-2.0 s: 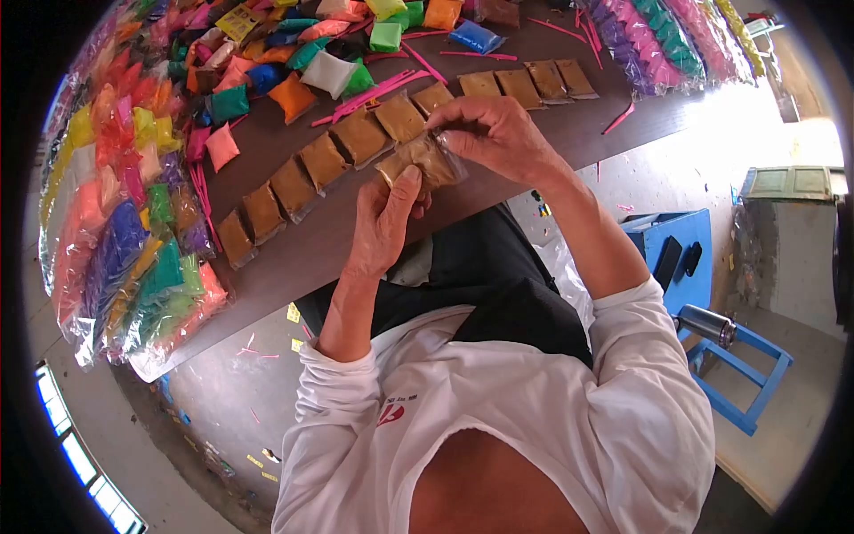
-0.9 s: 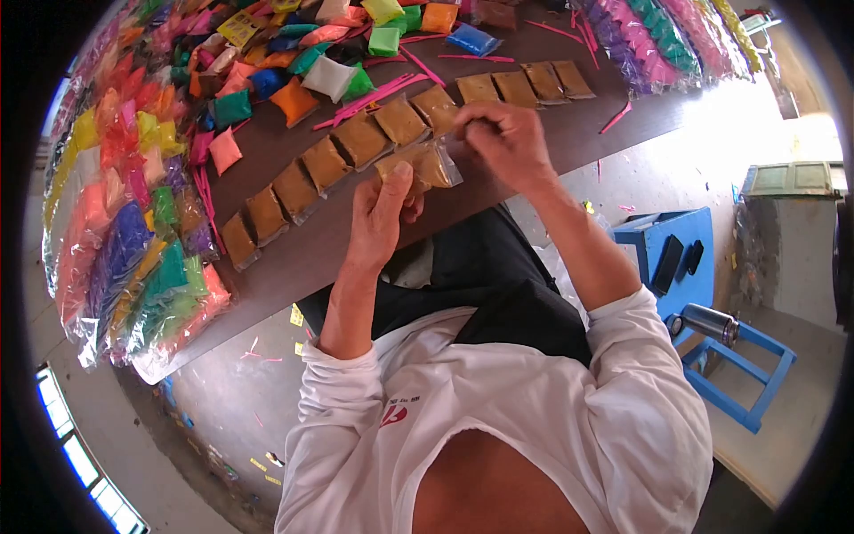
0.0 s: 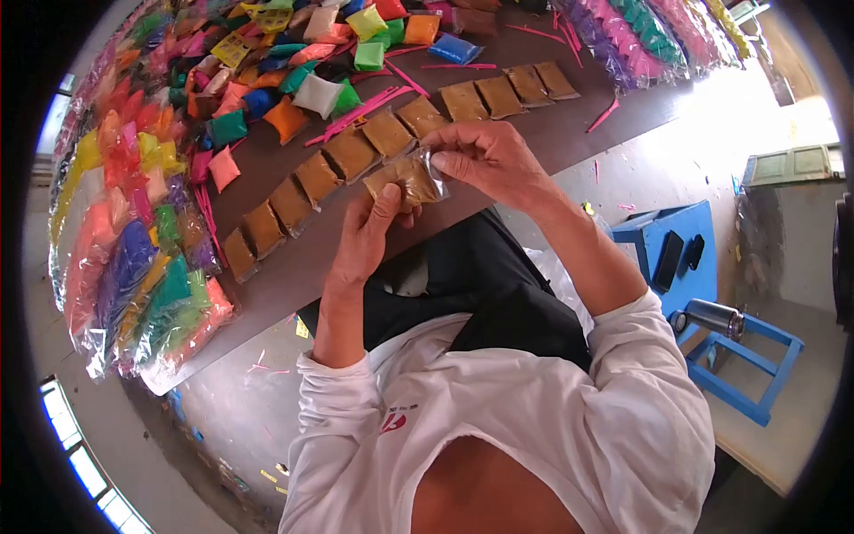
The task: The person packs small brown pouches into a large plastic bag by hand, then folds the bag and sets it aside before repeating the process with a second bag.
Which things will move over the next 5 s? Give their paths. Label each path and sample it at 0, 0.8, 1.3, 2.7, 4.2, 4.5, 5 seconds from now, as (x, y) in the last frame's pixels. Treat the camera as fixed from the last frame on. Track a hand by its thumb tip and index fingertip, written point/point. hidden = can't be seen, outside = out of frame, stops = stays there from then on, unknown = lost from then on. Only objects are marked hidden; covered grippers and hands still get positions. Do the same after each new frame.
left hand: (391, 183)/(416, 195) (404, 182)/(421, 202) (401, 183)/(418, 205) (410, 187)/(418, 210) stops
right hand: (438, 159)/(430, 149) (436, 160)/(429, 150) (479, 147)/(471, 139) (446, 165)/(437, 155) (447, 165)/(441, 157) (488, 148)/(483, 139) (523, 167)/(519, 153)

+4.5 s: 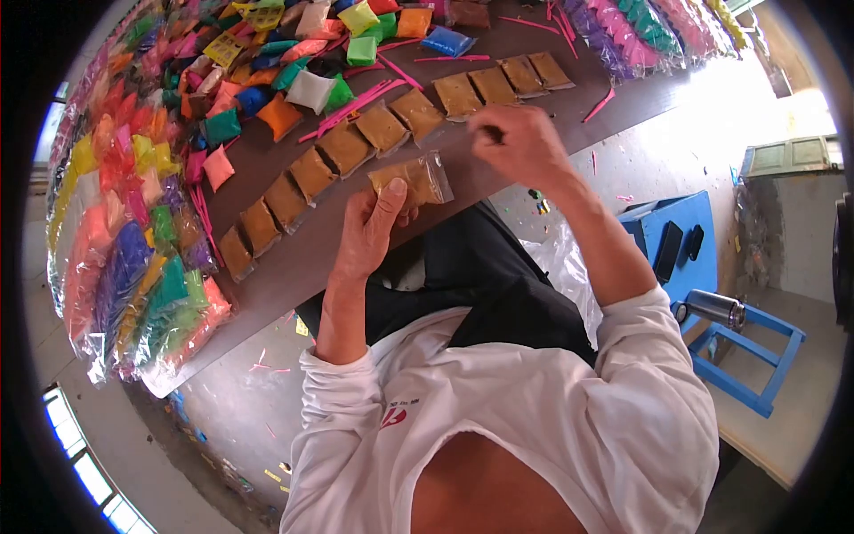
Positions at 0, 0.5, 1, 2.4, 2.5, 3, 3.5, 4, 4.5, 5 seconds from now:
right hand: (483, 139)/(477, 130) (518, 158)/(515, 144) (442, 155)/(440, 151) (443, 158)/(429, 156) (441, 160)/(428, 157) (451, 163)/(429, 156) (447, 159)/(432, 164) (449, 159)/(433, 165) (443, 171)/(428, 168) (436, 154)/(431, 148)

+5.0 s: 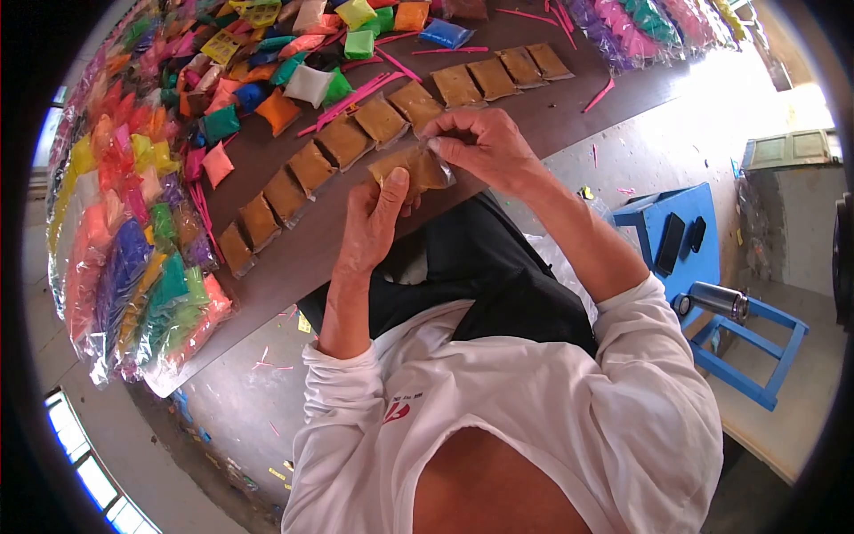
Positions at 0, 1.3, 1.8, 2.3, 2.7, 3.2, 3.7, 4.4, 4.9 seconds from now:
small brown pouch: (411, 170) (420, 172) (420, 173) (420, 175) (418, 175) (422, 174) (429, 180) (431, 192) (434, 187)
left hand: (399, 169)/(417, 194) (406, 171)/(423, 189) (408, 171)/(419, 196) (412, 172)/(421, 195) (406, 172)/(420, 193) (412, 171)/(427, 183) (430, 188)/(431, 191) (435, 193)/(433, 190) (438, 182)/(433, 179)
right hand: (435, 143)/(430, 138) (528, 150)/(528, 135) (460, 153)/(458, 145) (462, 152)/(466, 146) (488, 137)/(494, 132) (607, 162)/(629, 127) (444, 181)/(450, 168) (510, 160)/(520, 135) (580, 176)/(590, 174)

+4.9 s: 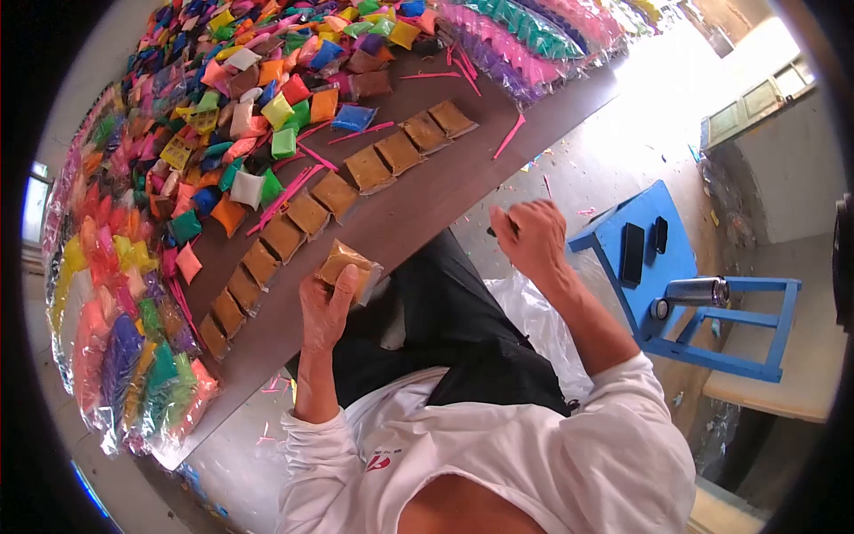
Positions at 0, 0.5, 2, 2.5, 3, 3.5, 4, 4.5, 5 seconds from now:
small brown pouch: (348, 271) (328, 262) (484, 97) (486, 99) (480, 103) (474, 108) stops
left hand: (351, 266)/(352, 262) (336, 265)/(345, 263) (345, 281)/(348, 304) (354, 280)/(349, 303) (331, 291)/(327, 302) (299, 308)/(296, 321) (305, 304)/(304, 314) (306, 309)/(307, 314) (309, 313)/(309, 319)
right hand: (495, 224)/(506, 219) (350, 266)/(358, 260) (489, 99)/(494, 92) (476, 97)/(483, 86) (453, 119)/(455, 104) (400, 144)/(403, 133) (351, 186)/(354, 172) (287, 230)/(293, 212) (248, 282)/(244, 252)

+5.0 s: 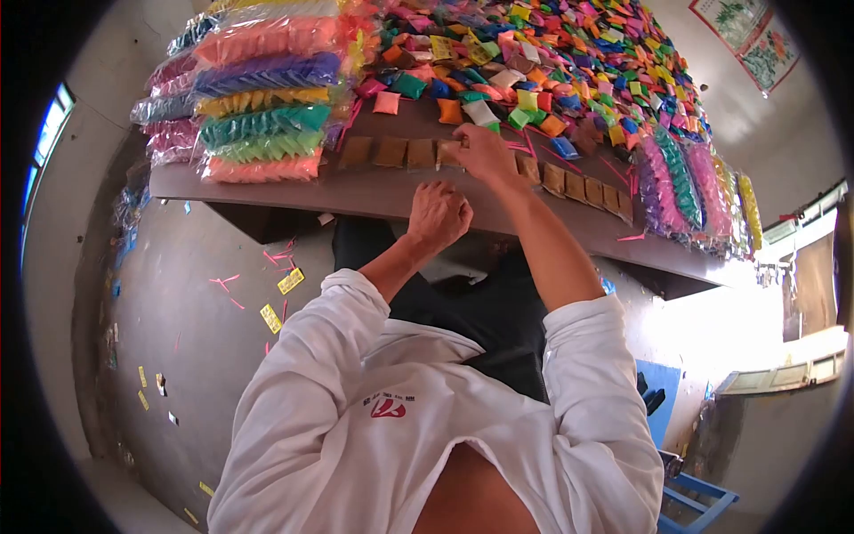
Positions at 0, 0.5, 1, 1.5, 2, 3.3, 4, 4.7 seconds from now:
large translucent plastic sack: (558, 374) (558, 374) (558, 374) (545, 394) (540, 396) (547, 402) (565, 402) (565, 397)
left hand: (462, 205)/(456, 209) (462, 202)/(460, 197) (442, 277)/(427, 282) (449, 284)/(430, 292) (450, 287)/(430, 288) (449, 285)/(432, 286) (594, 334)/(569, 329) (587, 345)/(559, 353)
right hand: (447, 149)/(459, 135) (402, 154)/(410, 154) (561, 330)/(563, 341) (586, 393)/(584, 395) (508, 408)/(504, 402) (603, 406)/(593, 413) (602, 372)/(600, 367) (609, 381)/(609, 371)

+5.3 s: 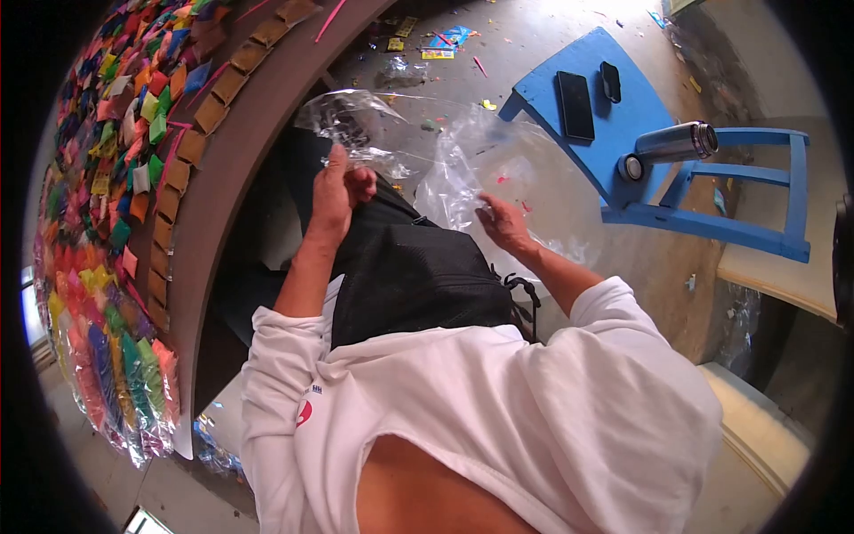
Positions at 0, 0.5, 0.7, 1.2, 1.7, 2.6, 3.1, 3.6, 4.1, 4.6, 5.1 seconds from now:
long clear plastic bag: (380, 131) (367, 135) (350, 143) (275, 171) (214, 214) (186, 261) (208, 273) (213, 261) (211, 275) (222, 273) (240, 248)
large translucent plastic sack: (494, 200) (492, 198) (493, 199) (444, 220) stops
left hand: (336, 146)/(358, 176) (321, 156)/(344, 185) (303, 165)/(327, 196) (222, 225)/(253, 261) (187, 296)/(224, 312) (169, 312)/(197, 305) (191, 295)/(208, 294) (191, 293)/(215, 296) (182, 309)/(211, 316) (187, 312)/(214, 324) (198, 305)/(226, 313)
right hand: (478, 210)/(484, 194) (531, 172)/(532, 165) (503, 232)/(503, 233) (390, 98)/(374, 93) (292, 107)/(289, 127) (228, 188)/(211, 170) (226, 208)/(202, 187) (233, 174)/(201, 121) (232, 234)/(199, 187) (202, 188)/(200, 185) (209, 136)/(207, 126)

